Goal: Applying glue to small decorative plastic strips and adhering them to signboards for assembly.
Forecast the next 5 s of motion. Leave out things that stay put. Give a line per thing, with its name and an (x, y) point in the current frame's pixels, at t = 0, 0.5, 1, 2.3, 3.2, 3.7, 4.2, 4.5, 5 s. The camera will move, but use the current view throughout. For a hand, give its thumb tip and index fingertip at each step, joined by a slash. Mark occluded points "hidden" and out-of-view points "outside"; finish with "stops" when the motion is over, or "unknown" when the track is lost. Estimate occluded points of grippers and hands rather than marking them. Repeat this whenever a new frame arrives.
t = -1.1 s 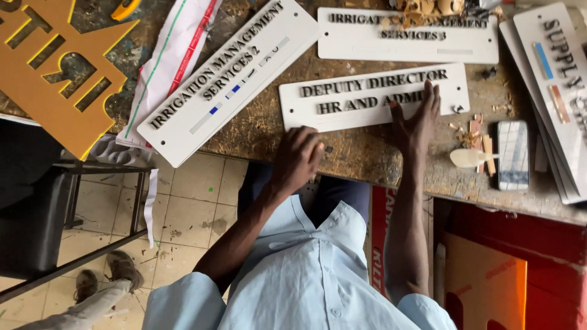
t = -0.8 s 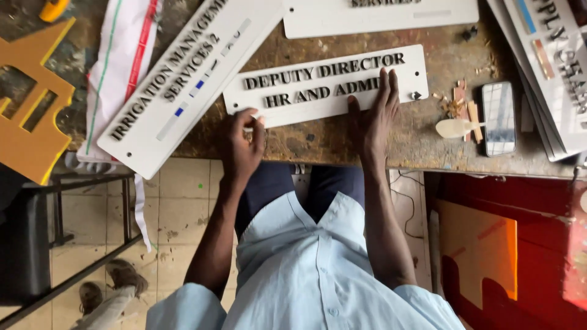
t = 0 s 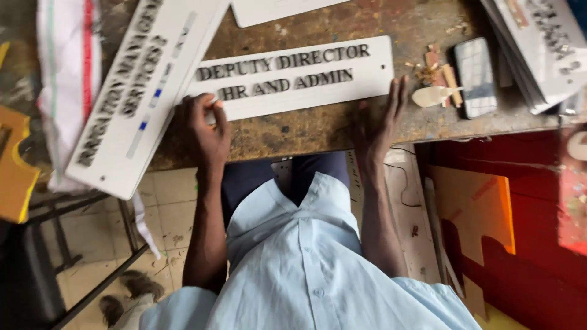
small blue plastic strip: hidden hidden hidden hidden hidden hidden (483, 71) (477, 83) (464, 112)
left hand: (215, 103)/(215, 100) (223, 123)/(225, 113) (239, 131)/(241, 113) (298, 118)/(310, 99) (435, 146)/(438, 143) (456, 136)/(459, 133) (456, 136)/(458, 132) (455, 136)/(457, 132) (453, 131)/(454, 117)
right hand: (360, 101)/(394, 77) (285, 132)/(296, 102) (262, 141)/(269, 106) (306, 144)/(303, 130) (464, 102)/(518, 92) (490, 92)/(497, 84) (487, 85)/(503, 75) (478, 95)/(485, 92) (490, 118)/(488, 122)

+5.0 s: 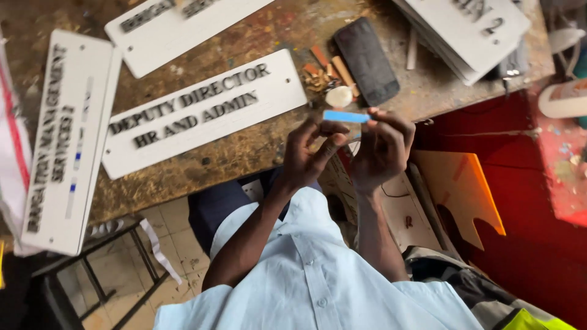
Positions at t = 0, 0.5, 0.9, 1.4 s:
small blue plastic strip: (346, 116) (250, 151) (226, 157) (205, 161)
left hand: (342, 137)/(343, 121) (259, 153)/(243, 138) (150, 155)/(178, 146) (189, 167)/(198, 156)
right hand: (369, 118)/(368, 123) (268, 156)/(274, 141) (255, 158)/(254, 155) (212, 171)/(218, 145)

